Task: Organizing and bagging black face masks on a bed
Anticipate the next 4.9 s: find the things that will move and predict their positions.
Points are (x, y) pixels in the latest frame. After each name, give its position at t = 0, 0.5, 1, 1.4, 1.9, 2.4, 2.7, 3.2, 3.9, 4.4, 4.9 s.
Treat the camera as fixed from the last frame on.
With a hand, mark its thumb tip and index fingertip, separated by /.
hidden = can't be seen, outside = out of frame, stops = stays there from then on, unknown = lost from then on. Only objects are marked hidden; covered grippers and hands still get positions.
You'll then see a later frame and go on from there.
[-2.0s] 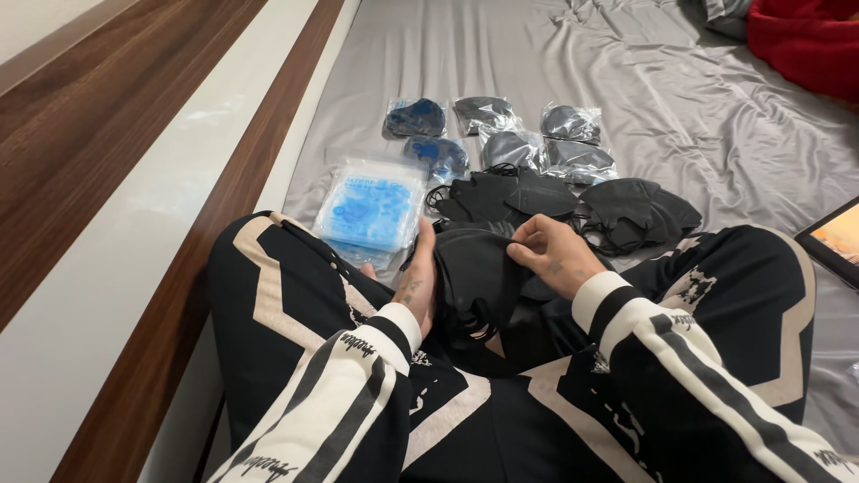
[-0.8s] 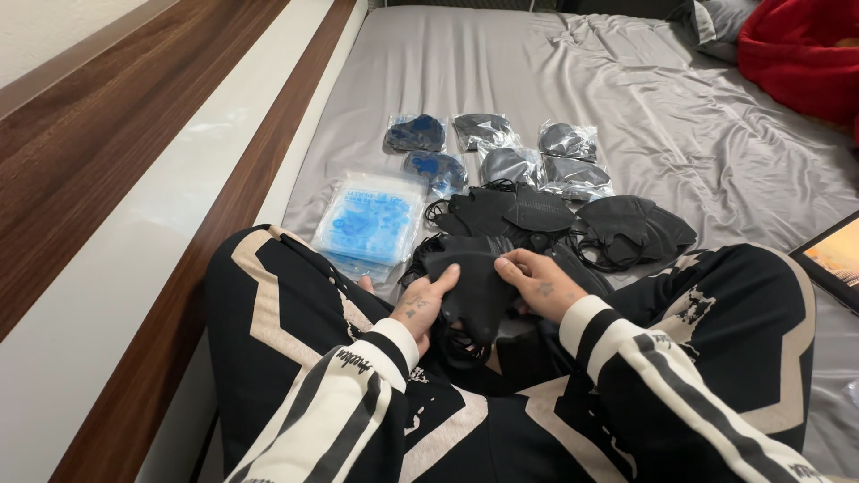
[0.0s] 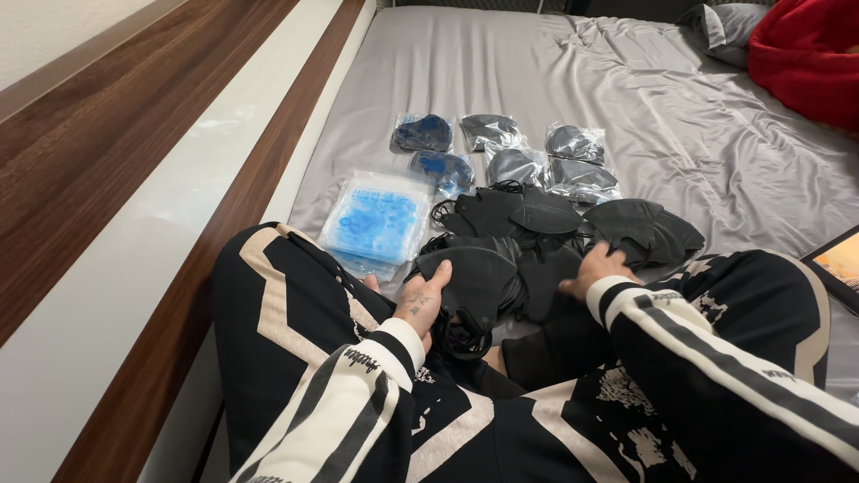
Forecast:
stack of black face masks: (468, 284) (466, 282) (461, 288) (474, 296) (483, 288) (472, 287) (459, 273) (461, 270) (461, 270) (458, 253) (473, 289)
black face mask: hidden (584, 236) (490, 293) (480, 283) (484, 283) hidden hidden hidden hidden hidden hidden
black face mask: hidden hidden hidden hidden hidden hidden hidden hidden (557, 208) (473, 295) (478, 282)
left hand: (453, 256)/(425, 276) (454, 255)/(427, 274) (482, 256)/(468, 270) (449, 234)/(480, 258) (452, 228)/(466, 239) (444, 232)/(460, 246) (431, 249)/(414, 267) (438, 245)/(414, 267) (436, 243)/(415, 263) (463, 242)/(453, 255) (466, 240)/(450, 264)
right hand: (557, 283)/(607, 246) (610, 215)/(610, 198) (473, 264)/(468, 251) (463, 250)/(462, 233) (503, 253)/(500, 260) (490, 258)/(490, 268) (508, 253)/(511, 266) (496, 275)/(516, 279) (598, 205)/(590, 202) (495, 262)/(490, 252) (505, 257)/(507, 251)

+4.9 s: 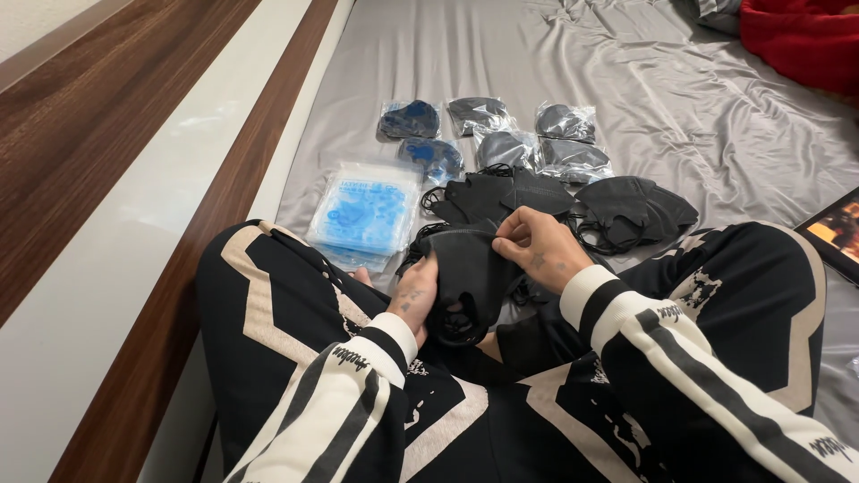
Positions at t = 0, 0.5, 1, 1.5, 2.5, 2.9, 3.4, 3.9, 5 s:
stack of black face masks: (466, 279) (471, 279) (465, 275) (455, 263) (452, 262) (447, 243) (466, 275) (466, 273) (524, 260)
black face mask: hidden hidden hidden hidden (539, 211) (477, 296) (473, 267) (467, 267) hidden
left hand: (456, 231)/(442, 255) (449, 226)/(442, 249) (429, 226)/(449, 231) (443, 244)/(418, 259) (426, 252)/(408, 263) (451, 241)/(430, 251) (465, 244)/(448, 249) (463, 237)/(447, 256) (342, 225)/(317, 207)
right hand: (497, 245)/(500, 239) (497, 251)/(496, 261) (497, 246)/(492, 262) (508, 255)/(523, 260) (578, 197)/(580, 198) (496, 253)/(494, 258) (500, 243)/(504, 239) (496, 238)/(501, 246) (516, 262)/(520, 258)

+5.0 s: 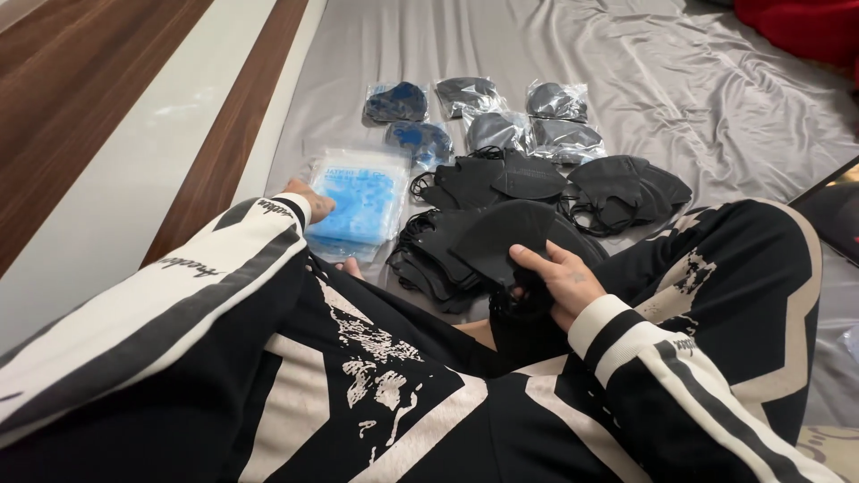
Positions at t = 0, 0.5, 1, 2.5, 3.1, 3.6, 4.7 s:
stack of black face masks: (514, 244) (512, 248) (508, 245) (532, 138) (515, 159) (529, 164) (482, 224)
clear plastic bag: (357, 199) (361, 197) (346, 193) (415, 181) (424, 219) (439, 227) (445, 249)
left hand: (328, 215)/(301, 198) (330, 213)/(290, 199) (298, 191)/(280, 188) (419, 166)/(404, 162) (444, 194)/(437, 188) (452, 207)/(444, 197) (479, 210)/(473, 196)
right hand: (506, 247)/(510, 243) (502, 252)/(507, 250) (501, 253)/(507, 253) (531, 148)/(542, 139) (522, 172)/(529, 160) (531, 176)/(535, 163) (496, 222)/(494, 214)

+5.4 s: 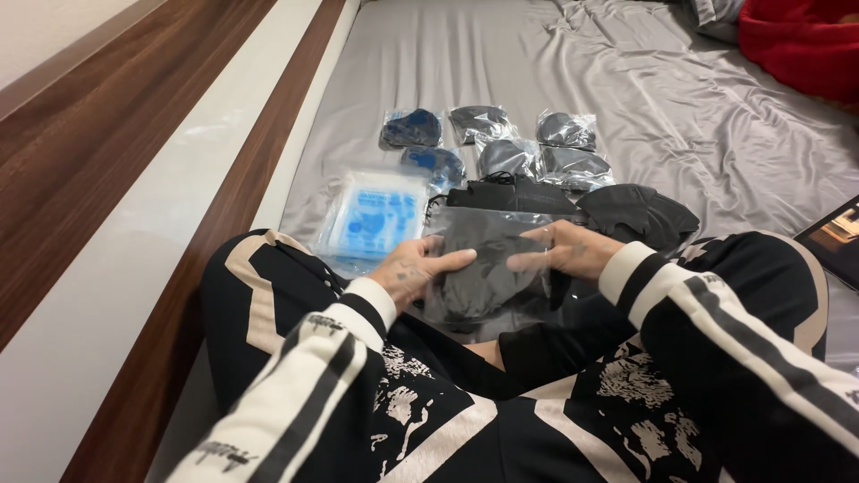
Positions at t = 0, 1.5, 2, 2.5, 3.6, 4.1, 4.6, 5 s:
stack of black face masks: (486, 272) (670, 187) hidden hidden hidden hidden hidden hidden
clear plastic bag: (489, 266) (656, 185) hidden hidden hidden hidden hidden hidden
left hand: (482, 254)/(467, 245) (510, 284)/(503, 278) (495, 278)/(479, 274) (490, 281)/(477, 278) (485, 277)/(475, 277) (485, 277)/(477, 277) (468, 266)/(468, 266) (461, 264)/(463, 263)
right hand: (503, 267)/(503, 260) (789, 194)/(787, 215) unknown

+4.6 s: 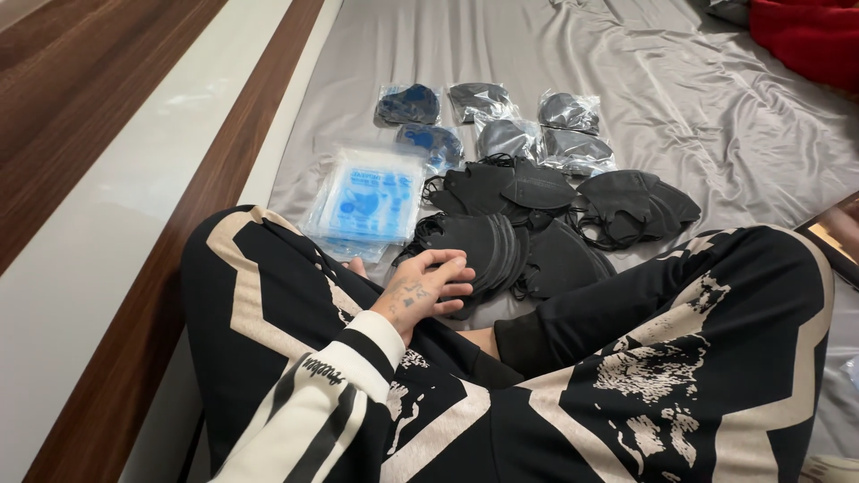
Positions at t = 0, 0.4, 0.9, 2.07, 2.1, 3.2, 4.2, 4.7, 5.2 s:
small stack of black face masks: hidden hidden hidden (489, 255) (484, 261) (442, 260) (441, 260) (430, 256) (433, 283)
black face mask: hidden hidden hidden hidden hidden hidden hidden (508, 207) (454, 264)
left hand: (464, 257)/(464, 256) (457, 254)/(459, 252) (452, 250)/(453, 247) (480, 211)/(462, 225) (489, 223)/(468, 234) (443, 239)/(410, 254) (438, 241)/(406, 252) (430, 238)/(400, 253) (431, 229)/(428, 245)

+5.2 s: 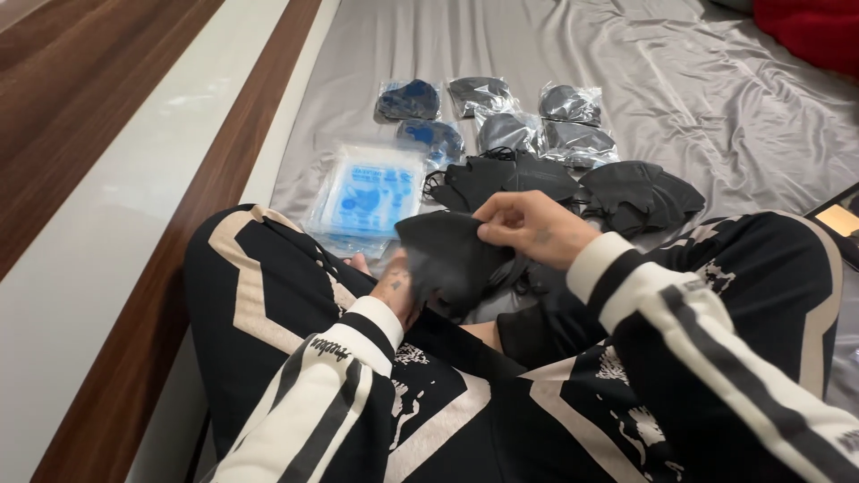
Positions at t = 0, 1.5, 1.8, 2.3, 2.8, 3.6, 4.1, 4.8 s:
small stack of black face masks: (432, 275) (464, 260) (448, 253) (451, 256) (447, 257) (459, 271) (461, 265) (446, 259)
black face mask: hidden hidden hidden (497, 227) (519, 242) (465, 268) (463, 262) hidden
left hand: (430, 222)/(427, 238) (449, 218)/(459, 223) (440, 233)/(424, 247) (447, 235)/(419, 251) (447, 233)/(423, 246) (437, 191)/(432, 232) (422, 207)/(443, 206) (439, 236)/(417, 252)
right hand: (482, 234)/(479, 225) (490, 233)/(486, 241) (499, 239)/(511, 246) (506, 239)/(525, 235) (551, 217)/(546, 221) (491, 253)/(499, 243) (487, 247)/(482, 254) (494, 250)/(497, 252)

